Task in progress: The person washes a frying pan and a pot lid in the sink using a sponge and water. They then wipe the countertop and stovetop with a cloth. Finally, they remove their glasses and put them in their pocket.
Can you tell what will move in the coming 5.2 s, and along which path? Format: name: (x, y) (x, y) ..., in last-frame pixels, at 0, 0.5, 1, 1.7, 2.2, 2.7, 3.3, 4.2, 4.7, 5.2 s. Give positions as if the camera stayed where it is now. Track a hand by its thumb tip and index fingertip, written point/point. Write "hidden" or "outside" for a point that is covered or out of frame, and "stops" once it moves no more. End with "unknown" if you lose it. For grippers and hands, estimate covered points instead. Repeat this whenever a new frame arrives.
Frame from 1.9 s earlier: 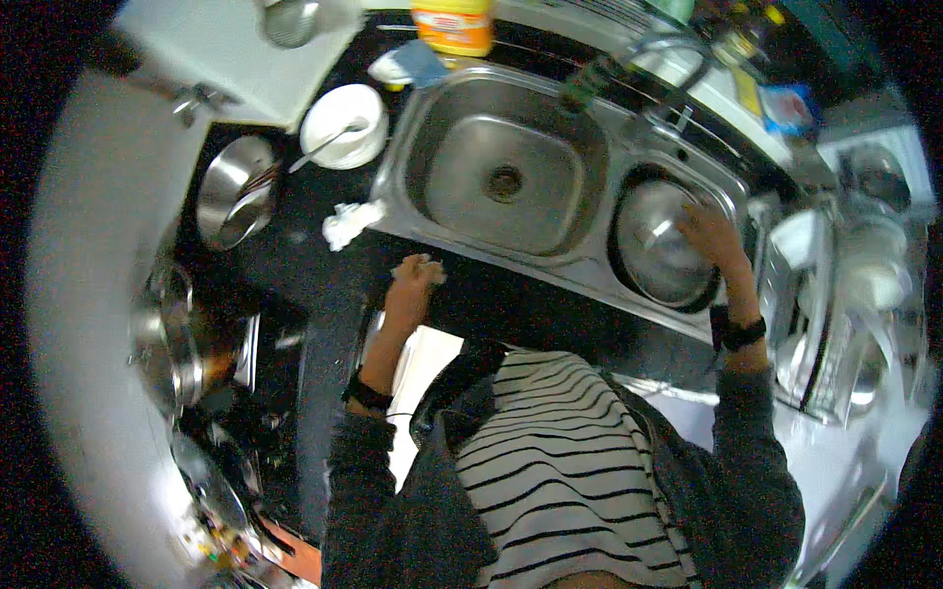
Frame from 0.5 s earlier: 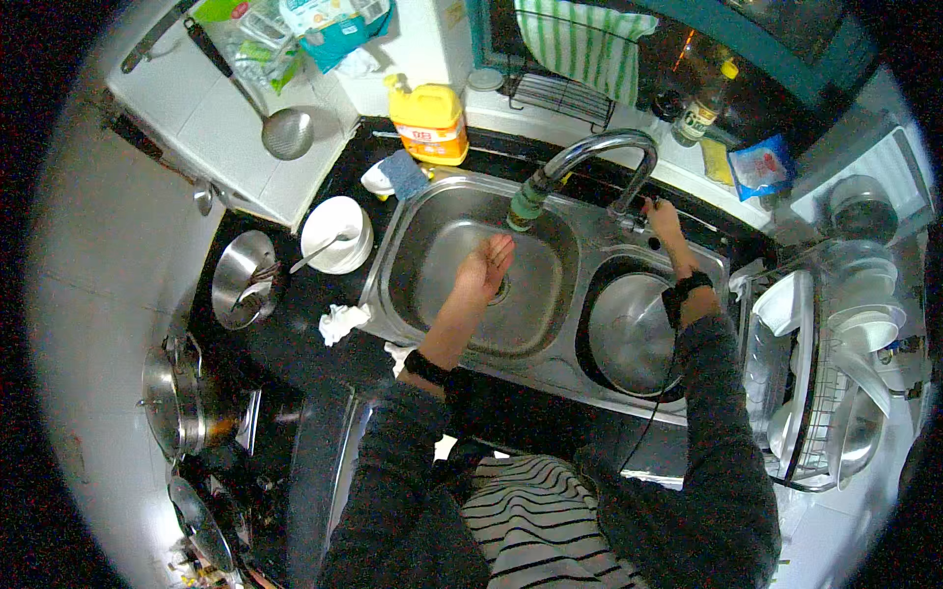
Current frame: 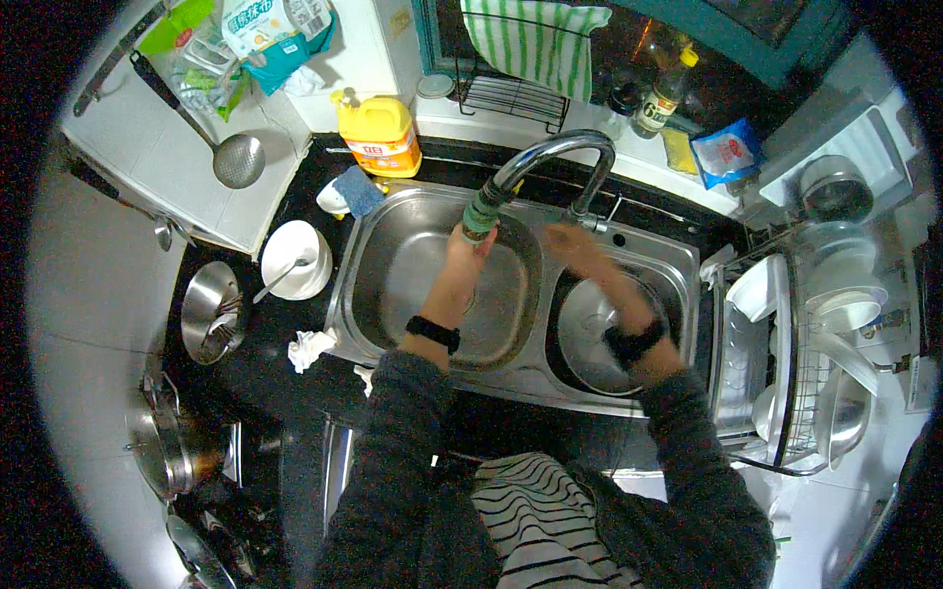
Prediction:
left hand: (478, 218)/(484, 212) (468, 222)/(485, 218) (498, 224)/(507, 223) (417, 296)/(419, 296) (475, 377)/(461, 356) (416, 430)/(375, 399) outside outside outside outside
right hand: (546, 243)/(553, 233) (472, 235)/(470, 227) (497, 232)/(490, 235) (499, 306)/(492, 289) (597, 209)/(599, 196) (591, 224)/(592, 209) (343, 495)/(308, 485) (324, 578)/(316, 578) outside outside

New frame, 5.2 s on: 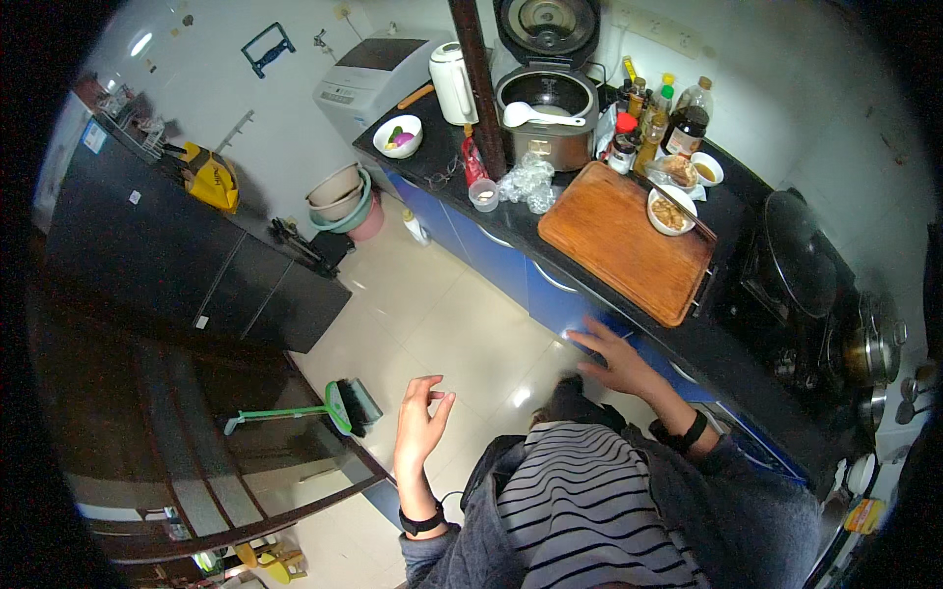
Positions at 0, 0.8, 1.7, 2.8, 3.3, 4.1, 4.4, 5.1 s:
thin metal-framed eyeglasses: hidden (456, 187) (394, 177) (602, 345) (606, 389) (580, 344) (564, 301) (574, 255)
white bowl with onion, green pepper and ginger: (398, 137) (398, 137) (406, 145) (575, 211) (584, 216) stops
left hand: (450, 396)/(440, 383) (358, 234)/(361, 225) (391, 156)/(399, 161) (541, 208)/(548, 216) (540, 241)/(525, 247) (573, 305)/(576, 305) (585, 259)/(585, 260) (524, 165)/(512, 157)
right hand: (588, 359)/(576, 335) (461, 194)/(461, 193) (403, 185)/(405, 182) (602, 361)/(600, 361) (605, 403)/(602, 400) (598, 370)/(594, 358) (595, 359)/(594, 358) (580, 383)/(607, 382)

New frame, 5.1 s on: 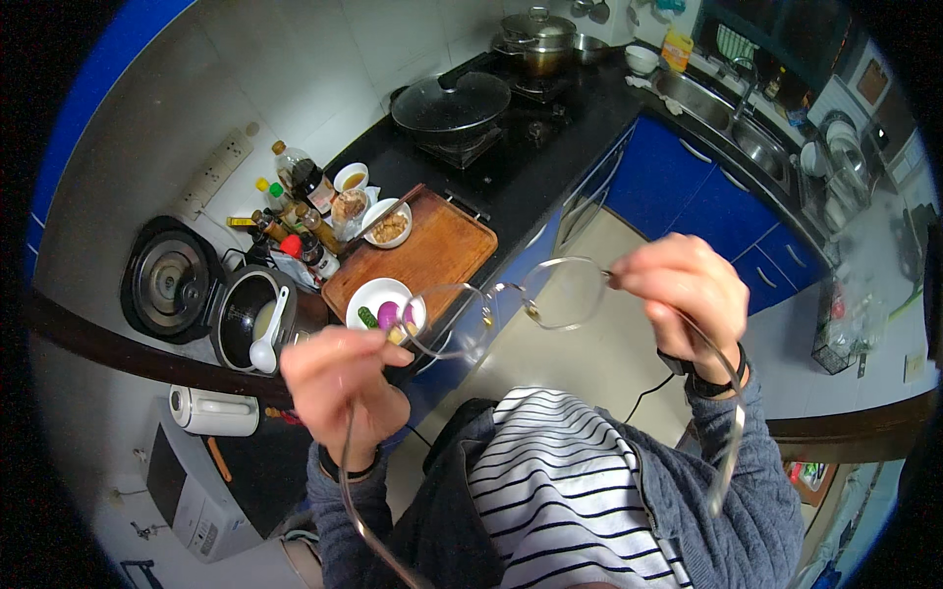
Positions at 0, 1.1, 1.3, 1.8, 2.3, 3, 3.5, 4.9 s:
thin metal-framed eyeglasses: (505, 303) (503, 412) (514, 477) hidden hidden hidden hidden hidden
left hand: (378, 348)/(372, 358) (368, 490)/(357, 447) outside/(314, 530) unknown
right hand: (628, 303)/(622, 281) (715, 440)/(671, 367) (779, 500)/(737, 435) (800, 554)/(797, 519) unknown

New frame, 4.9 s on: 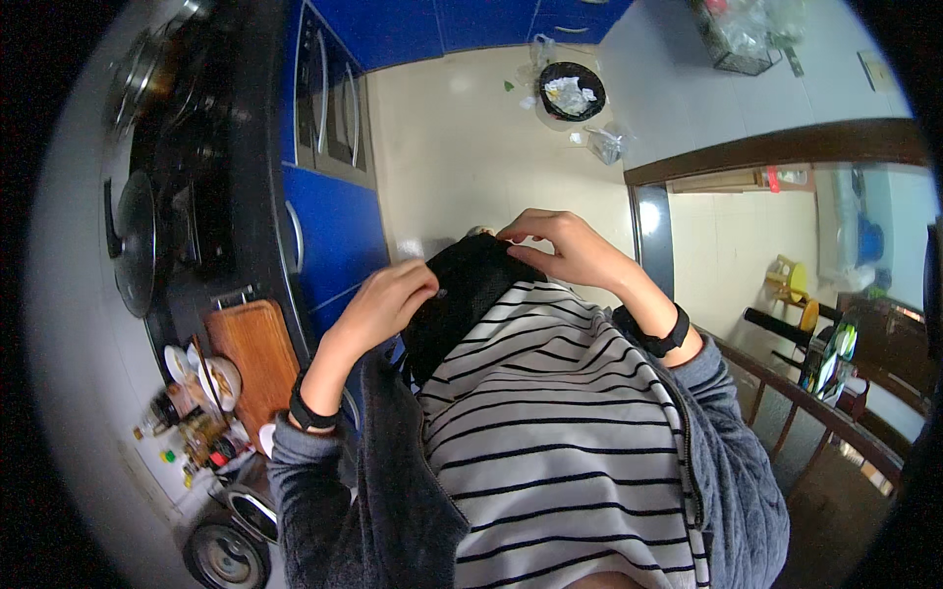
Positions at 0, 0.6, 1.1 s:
left hand: (432, 293)/(431, 285) (514, 217)/(516, 211) (490, 248)/(476, 217)
right hand: (519, 251)/(506, 236) (550, 245)/(549, 237) (504, 211)/(510, 209)

